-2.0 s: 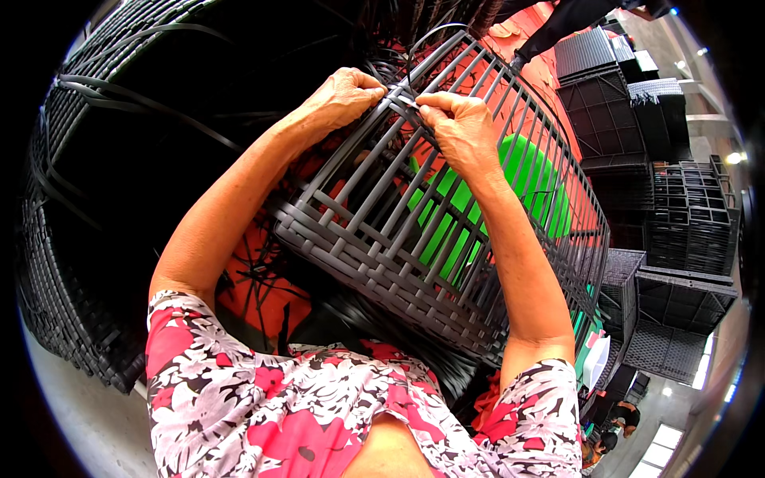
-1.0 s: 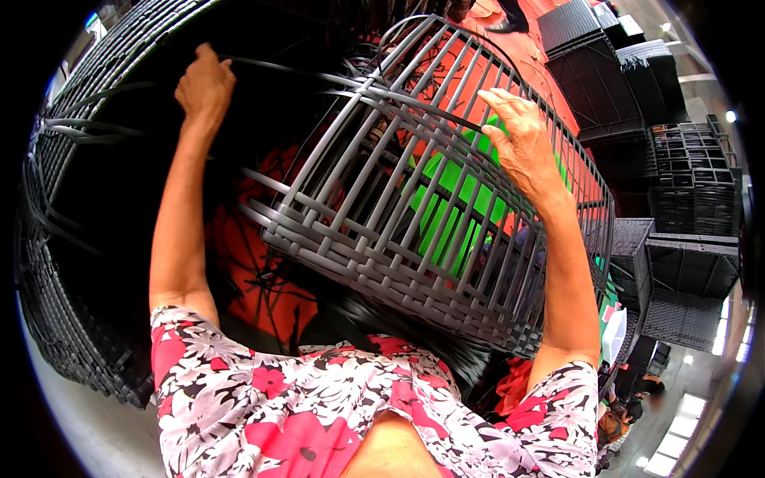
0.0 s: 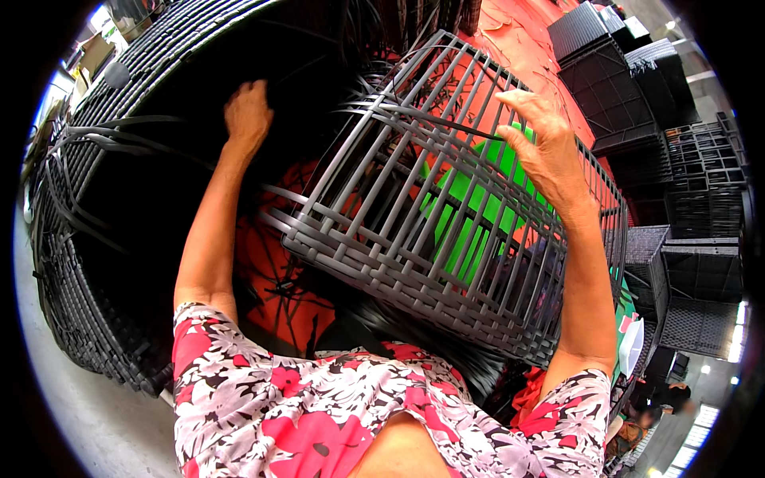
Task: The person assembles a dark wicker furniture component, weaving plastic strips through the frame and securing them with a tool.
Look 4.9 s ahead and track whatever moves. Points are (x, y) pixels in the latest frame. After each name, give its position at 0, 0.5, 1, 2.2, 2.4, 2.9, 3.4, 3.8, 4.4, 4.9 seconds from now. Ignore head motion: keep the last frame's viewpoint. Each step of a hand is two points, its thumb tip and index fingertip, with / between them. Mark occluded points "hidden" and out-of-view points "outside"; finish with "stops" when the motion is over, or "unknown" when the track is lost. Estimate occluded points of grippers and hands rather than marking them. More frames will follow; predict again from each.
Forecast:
dark wicker furniture frame: (472, 197) (490, 192) (499, 188) (476, 198) (478, 200) (475, 200) (476, 198) (473, 196) stops
dark plastic weaving strip: (388, 108) (403, 115) (357, 113) (360, 95) (365, 98) (375, 101) (352, 92) (378, 93) (379, 94) (378, 83)
left hand: (266, 97)/(266, 90) (346, 100)/(345, 99) (271, 113)/(273, 107) (267, 106)/(262, 104) (258, 103)/(252, 96) (356, 103)/(359, 99) (298, 96)/(302, 94) (352, 84)/(356, 79) (357, 93)/(363, 87) (353, 85)/(353, 87)
right hand: (502, 127)/(501, 95) (468, 145)/(467, 115) (448, 149)/(465, 114) (450, 149)/(462, 120) (452, 151)/(464, 121) (452, 151)/(463, 123) (452, 150)/(463, 121) (455, 129)/(459, 116) (404, 107)/(402, 97) (405, 91)/(397, 90)

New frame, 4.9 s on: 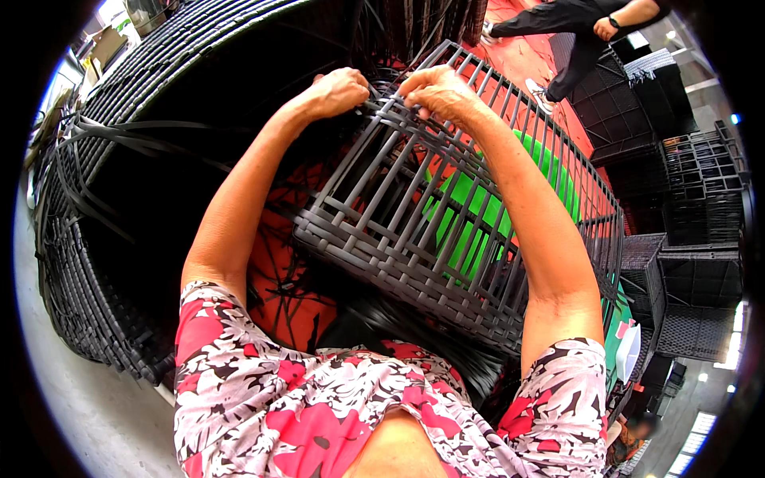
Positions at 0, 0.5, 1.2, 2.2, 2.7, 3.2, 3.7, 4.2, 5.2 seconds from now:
dark wicker furniture frame: (471, 196) (482, 198) (481, 201) (484, 201) (494, 211) stops
dark plastic weaving strip: (385, 93) (395, 104) (412, 89) (405, 89) (444, 105) (446, 118) (504, 207) (521, 231) (557, 179)
left hand: (361, 94)/(361, 96) (381, 106)/(385, 101) (399, 90)/(407, 81) (390, 101)/(391, 91) (442, 109)/(440, 104) (408, 75)/(420, 103) (507, 237)/(501, 227) (534, 232)/(542, 245) (479, 120)/(535, 136)
right hand: (410, 101)/(403, 100) (399, 107)/(402, 104) (417, 90)/(408, 79) (421, 63)/(414, 80) (428, 74)/(425, 75) (471, 144)/(451, 120) (506, 195)/(488, 155) (586, 290)/(565, 259) (674, 314)/(668, 288)

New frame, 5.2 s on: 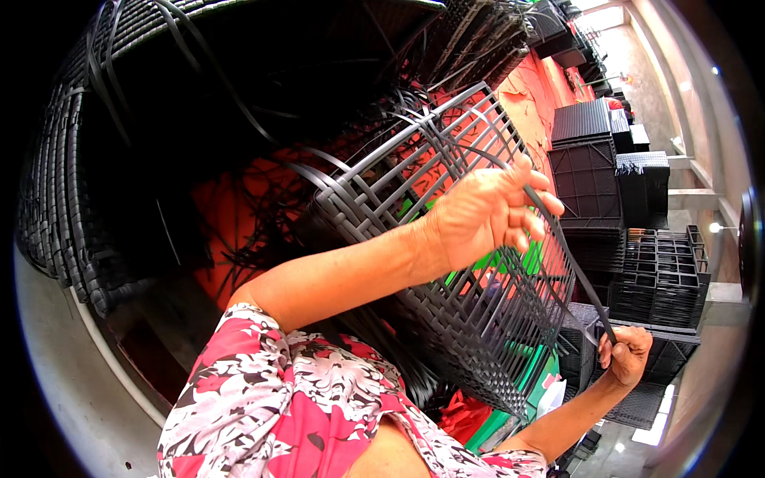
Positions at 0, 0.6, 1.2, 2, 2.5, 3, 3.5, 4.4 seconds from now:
dark wicker furniture frame: (469, 245) (469, 245) (469, 245) (451, 230) (454, 226) (453, 224) (450, 216) (449, 217)
dark plastic weaving strip: (550, 221) (552, 206) (475, 141) (471, 57) (440, 53) (392, 164) (379, 103) (418, 113)
left hand: (518, 157)/(549, 184) (568, 208)/(573, 223) (501, 178)/(509, 191) (433, 95)/(418, 116) (418, 100)/(417, 105) (392, 94)/(397, 101) (316, 86)/(320, 88) (411, 112)/(412, 119)
right hand: (617, 351)/(614, 330) (592, 182)/(581, 168) (490, 139)/(475, 126) (516, 95)/(509, 78) (564, 28)/(589, 3) (468, 139)/(463, 119) (461, 108)/(455, 89) (435, 137)/(432, 118)

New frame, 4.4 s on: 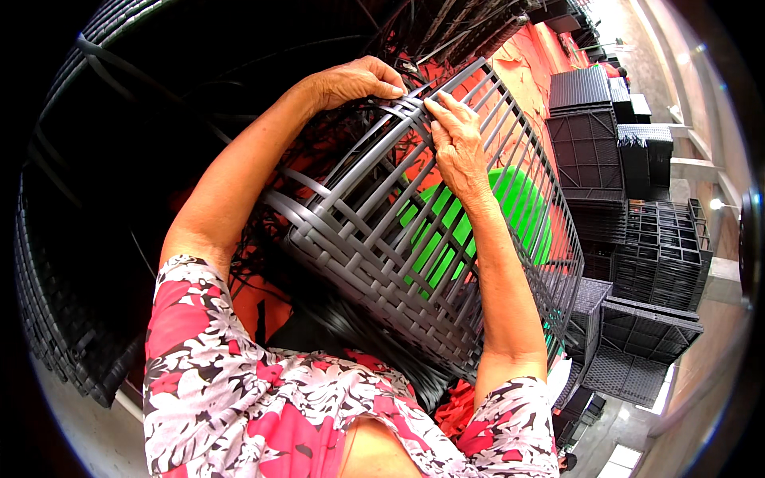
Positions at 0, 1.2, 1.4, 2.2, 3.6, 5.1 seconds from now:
dark wicker furniture frame: (454, 217) (480, 226) (484, 226) (497, 255) (500, 269) (495, 267)
left hand: (404, 95)/(405, 101) (426, 117)/(449, 88) (437, 143)/(457, 116) (500, 233)/(523, 207) (499, 235)/(515, 211) (525, 277)/(533, 266)
right hand: (433, 124)/(430, 101) (497, 180)/(518, 152) (476, 206)/(499, 182) (518, 272)/(533, 248) (523, 266)/(537, 252) (551, 311)/(547, 316)

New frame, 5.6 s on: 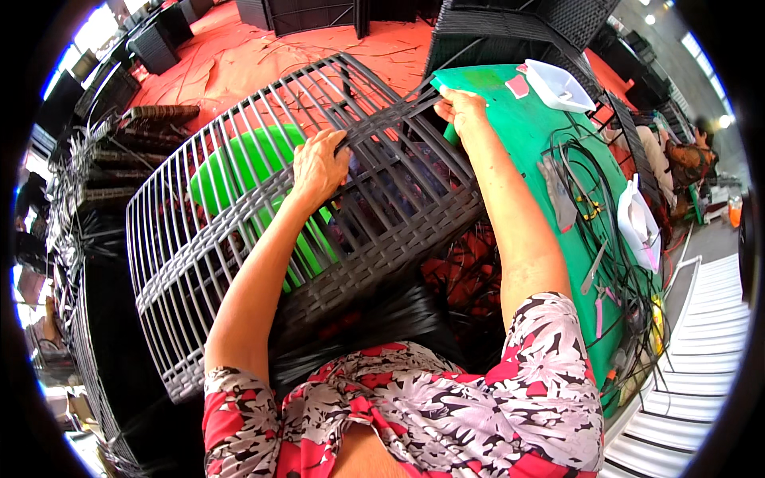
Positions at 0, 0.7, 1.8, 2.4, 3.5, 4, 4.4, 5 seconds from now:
dark wicker furniture frame: (308, 209) (281, 214) (304, 200) (300, 207) (294, 216) (265, 233) (259, 235) (258, 225)
left hand: (346, 150)/(341, 131) (147, 314)/(158, 319) (143, 304)/(146, 304) (138, 274)/(121, 271) (345, 332)/(305, 270) (334, 329)/(302, 284) (298, 349)/(266, 321) (249, 362)/(207, 339)
right hand: (440, 86)/(444, 88) (457, 85)/(456, 86) (436, 101)/(445, 101) (400, 110)/(405, 76) (426, 283)/(380, 223) (403, 276)/(368, 238) (347, 320)/(319, 297) (304, 341)/(271, 318)

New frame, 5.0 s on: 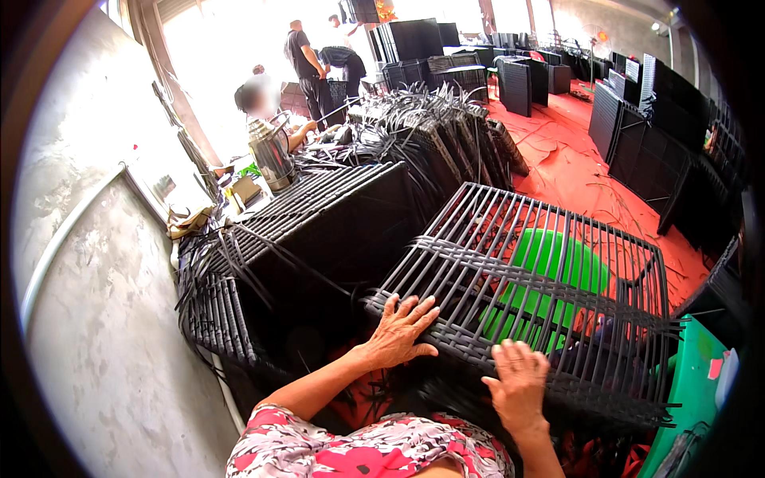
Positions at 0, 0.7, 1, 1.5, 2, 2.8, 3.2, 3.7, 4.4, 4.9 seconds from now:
dark plastic weaving strip: hidden hidden hidden hidden hidden hidden (506, 429) (539, 428) (526, 345) (556, 302)
left hand: (436, 352)/(435, 309) (420, 355)/(428, 304) (414, 351)/(418, 305) (425, 367)/(428, 355) (487, 427)/(496, 412) (480, 425)/(485, 418) (498, 431)/(497, 427) (495, 414)/(488, 406) (446, 298)/(445, 293) (547, 363)/(546, 378)
right hand: (486, 385)/(498, 352) (597, 422)/(644, 385) (606, 426)/(650, 394) (576, 442)/(582, 433) (488, 423)/(498, 411) (493, 429)/(495, 421) (497, 439)/(504, 437) (556, 458)/(564, 431) (581, 404)/(576, 410) (553, 436)/(557, 411)

